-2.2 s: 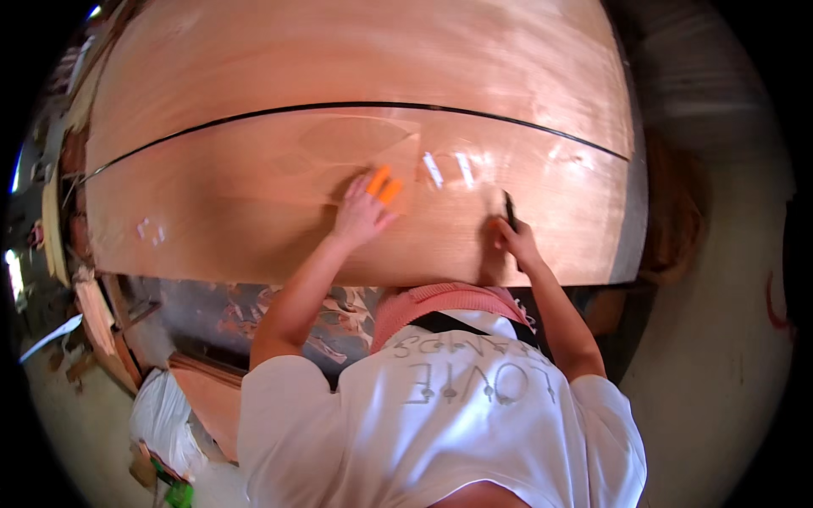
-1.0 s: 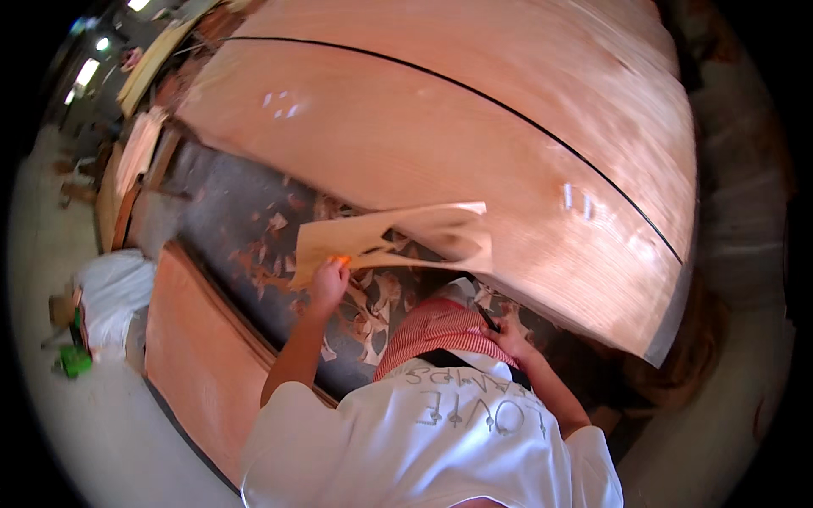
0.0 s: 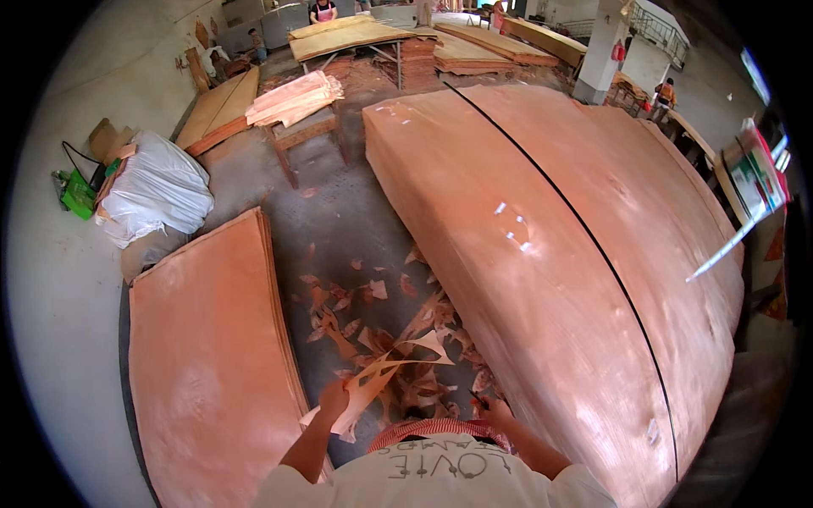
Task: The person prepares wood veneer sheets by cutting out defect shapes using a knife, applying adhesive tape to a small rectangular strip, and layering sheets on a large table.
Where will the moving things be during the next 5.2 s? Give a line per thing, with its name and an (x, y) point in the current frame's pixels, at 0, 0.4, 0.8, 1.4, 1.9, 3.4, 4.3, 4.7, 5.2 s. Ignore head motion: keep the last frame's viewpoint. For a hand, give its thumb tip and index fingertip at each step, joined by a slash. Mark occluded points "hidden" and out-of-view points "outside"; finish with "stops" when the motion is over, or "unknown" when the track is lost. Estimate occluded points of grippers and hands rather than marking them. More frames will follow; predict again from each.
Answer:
utility knife: (481, 401) (458, 306) (479, 204) (486, 229) (407, 141) (409, 110) (411, 112) (454, 98) (464, 94)
veneer strip with leaf-shaped cutouts: (379, 375) (341, 333) (305, 289) (307, 215) (304, 142) (407, 76) (518, 101) (526, 95) (526, 95)
long black rod with green end: (592, 241) (592, 241) (592, 241) (592, 241) (592, 241) (592, 241) (592, 241) (592, 241) (479, 107)
large veneer sheet with taped patches: (533, 260) (533, 260) (533, 260) (533, 260) (533, 260) (533, 260) (533, 260) (533, 260) (463, 91)
left hand: (345, 389)/(347, 383) (314, 364)/(315, 360) (282, 294)/(283, 291) (287, 207)/(289, 207) (285, 134)/(290, 133) (402, 66)/(404, 69) (513, 80)/(517, 83) (458, 87)/(464, 90) (432, 95)/(433, 98)
right hand: (477, 408)/(476, 402) (459, 313)/(458, 305) (484, 213)/(485, 201) (488, 231)/(492, 226) (411, 141)/(413, 136) (410, 112)/(419, 110) (408, 111)/(414, 113) (449, 98)/(456, 98) (459, 93)/(462, 95)

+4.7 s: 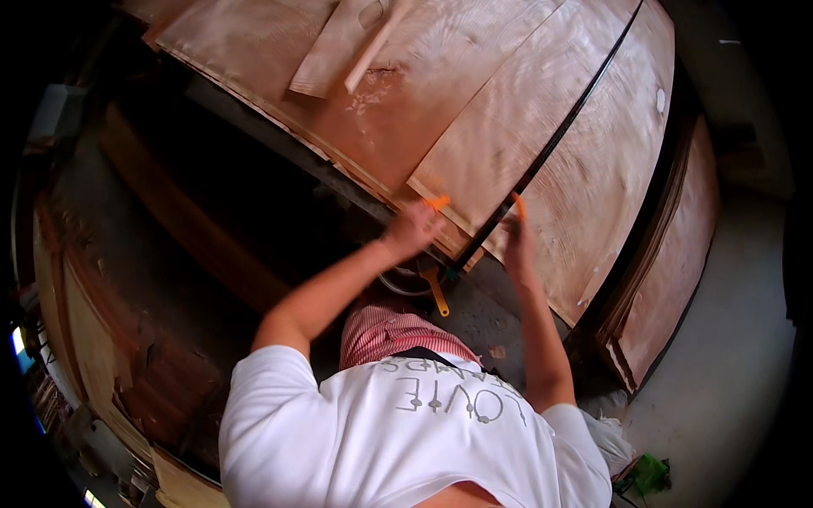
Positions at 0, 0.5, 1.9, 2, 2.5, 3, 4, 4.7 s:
utility knife: (513, 213) (482, 194) (600, 309) (611, 317) hidden hidden hidden (659, 398)
long black rod with green end: (565, 124) (559, 133) (532, 323) (542, 324) (587, 381) (611, 408) (629, 422) (638, 406)
large veneer sheet with taped patches: (591, 165) (586, 167) (640, 186) (637, 197) (661, 264) (663, 282) (675, 330) (678, 323)
left hand: (441, 223)/(442, 204) (459, 283)/(453, 278) (522, 353)/(520, 339) (514, 350)/(511, 339) (578, 354)/(573, 347) (597, 329)/(588, 318) (622, 352)/(623, 352) (638, 355)/(637, 356)
right hand: (509, 226)/(509, 208) (485, 206)/(485, 196) (583, 312)/(580, 313) (595, 318)/(591, 323) (631, 384)/(629, 387) (645, 397)/(643, 399) (651, 412)/(650, 413) (656, 397)/(654, 400)

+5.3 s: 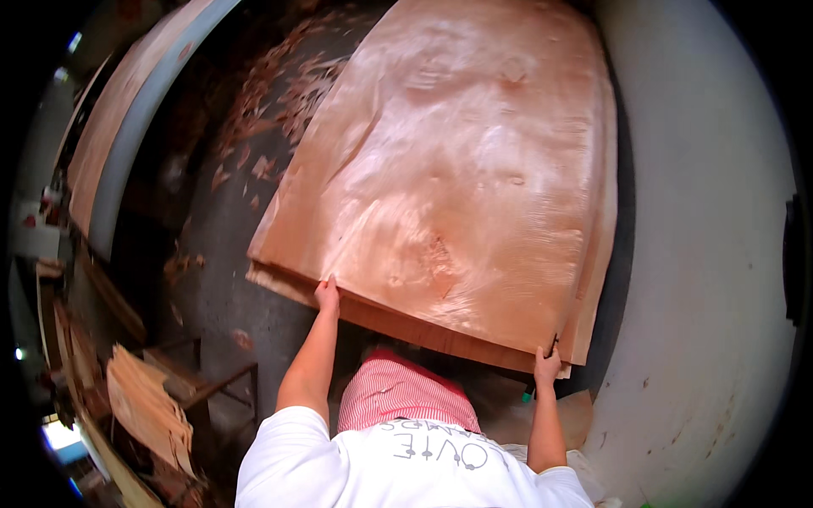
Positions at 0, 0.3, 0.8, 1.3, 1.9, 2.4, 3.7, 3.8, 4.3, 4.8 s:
utility knife: (553, 345) (548, 343) (544, 341) (538, 338) (532, 345) (518, 342) hidden hidden hidden hidden
long black rod with green end: (530, 391) (529, 382) (527, 383) (524, 379) (514, 383) (499, 376) (561, 414) (605, 347) (586, 318) (518, 283)
large veneer sheet with taped patches: (457, 171) (435, 188) (436, 177) (436, 180) (442, 194) (441, 250) (451, 244) stops
leaf-shaped veneer scrap: (438, 264) (438, 264) (438, 264) (438, 264) (438, 264) (438, 264) (446, 257) (444, 255) (426, 241) (422, 235)
left hand: (331, 273)/(337, 283) (328, 288)/(333, 290) (309, 273)/(309, 275) (313, 277)/(318, 281) (314, 279)/(319, 288) (353, 297)/(363, 307) (433, 284)/(422, 277) (424, 274)/(415, 269) (401, 243)/(396, 242) (396, 233)/(388, 231)
right hand: (539, 348)/(552, 347) (537, 344)/(553, 341) (531, 344)/(549, 340) (524, 343)/(543, 338) (515, 345)/(536, 339) (507, 344)/(520, 346) (545, 439)/(548, 447) (553, 449)/(554, 457) (541, 427)/(543, 434) (483, 387)/(482, 394)

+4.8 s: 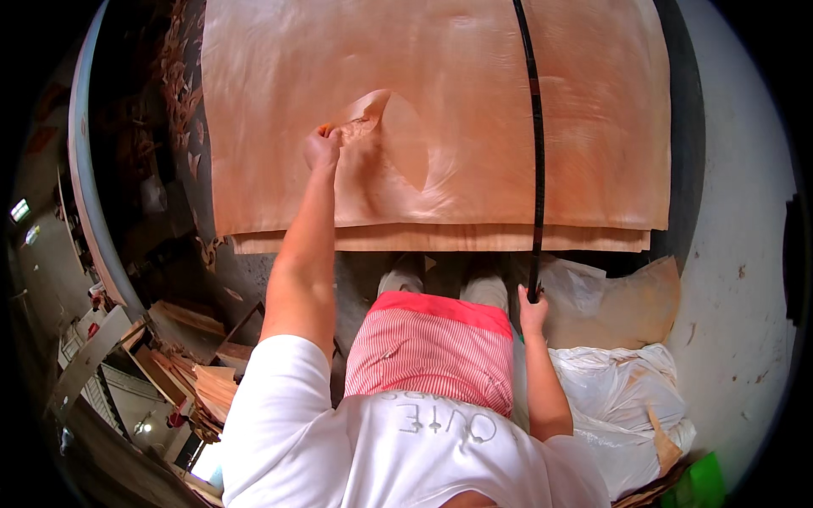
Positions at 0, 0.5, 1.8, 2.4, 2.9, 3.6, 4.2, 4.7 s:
utility knife: hidden hidden hidden hidden hidden (165, 265) (110, 209) (101, 220)
long black rod with green end: (539, 127) (526, 113) (488, 40) (346, 32) (218, 124) (86, 200) (70, 194) (63, 202)
leaf-shaped veneer scrap: (363, 117) (367, 85) (345, 283) (289, 319) (249, 307) (169, 305) (138, 282) hidden
left hand: (338, 129)/(331, 130) (351, 82)/(348, 83) (330, 260)/(329, 259) (274, 310)/(274, 308) (238, 309)/(241, 305) (171, 311)/(172, 305) (135, 295)/(138, 295) (124, 299)/(123, 303)
right hand: (522, 287)/(525, 294) (508, 274)/(514, 278) (486, 275)/(486, 279) (431, 332)/(443, 329) (381, 340)/(390, 341) (169, 271)/(178, 275) (114, 216)/(120, 218) (105, 224)/(110, 226)

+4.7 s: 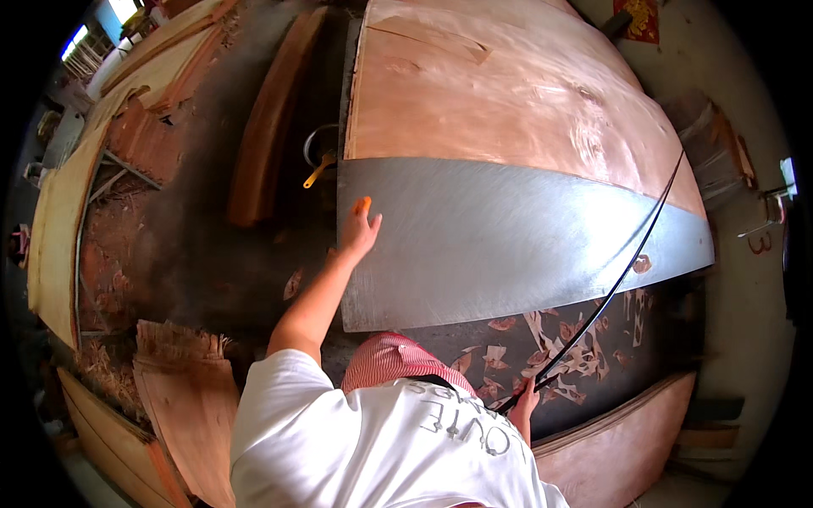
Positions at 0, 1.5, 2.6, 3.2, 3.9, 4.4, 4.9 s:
utility knife: (544, 382) (525, 356) (441, 287) (519, 370) (563, 368) (595, 364) (637, 326)
long black rod with green end: (629, 267) (613, 225) (521, 150) (541, 126) stops
large veneer sheet with knots: (521, 95) (499, 123) (525, 147) (525, 147) (525, 147) (576, 143) (579, 187)
oval knotty veneer scrap: (642, 264) (642, 264) (642, 264) (642, 264) (615, 234) (588, 314) hidden
left hand: (379, 217)/(368, 198) (349, 153)/(349, 156) (395, 196)/(388, 198) (505, 230)/(505, 213) (609, 253)/(616, 234) (619, 233)/(623, 210) (583, 290)/(587, 266)
right hand: (535, 377)/(526, 382) (511, 352)/(504, 356) (438, 291)/(437, 284) (520, 366)/(518, 367) (564, 365)/(562, 366) (596, 364)/(592, 366) (638, 329)/(637, 322)

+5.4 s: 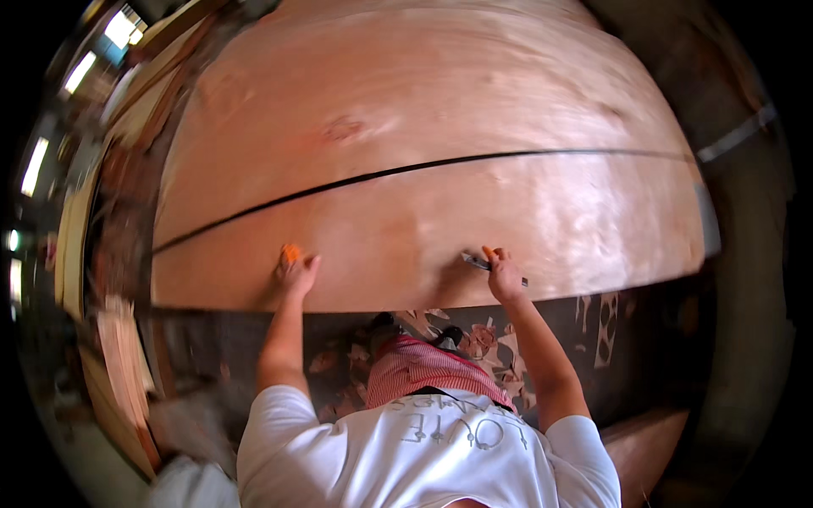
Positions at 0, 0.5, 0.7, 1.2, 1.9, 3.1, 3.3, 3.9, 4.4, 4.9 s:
utility knife: (483, 263) (558, 269) (567, 264) (424, 274) (395, 232) (390, 233) (373, 269) (262, 283) (229, 275) (227, 239)
veneer strip with leaf-shaped cutouts: (229, 91) (229, 91) (229, 91) (229, 91) (229, 91) (179, 235) (169, 284) (135, 286) (138, 263) (156, 251)
large veneer sheet with knots: (426, 184) (426, 199) (422, 211) (401, 221) (380, 187) stops
left hand: (316, 260)/(298, 251) (417, 308)/(394, 282) (386, 291)/(383, 293) (311, 263)/(325, 270) (271, 132)/(258, 134) (190, 270)/(193, 266) (178, 295)/(180, 291) (148, 281)/(149, 278) (154, 262)/(151, 254) (189, 244)/(185, 232)
right hand: (495, 264)/(486, 248) (562, 276)/(562, 260) (566, 270)/(569, 256) (427, 271)/(415, 256) (403, 229)/(405, 210) (390, 242)/(390, 225) (369, 271)/(368, 256) (252, 291)/(260, 283) (223, 279)/(227, 277) (222, 242)/(227, 241)

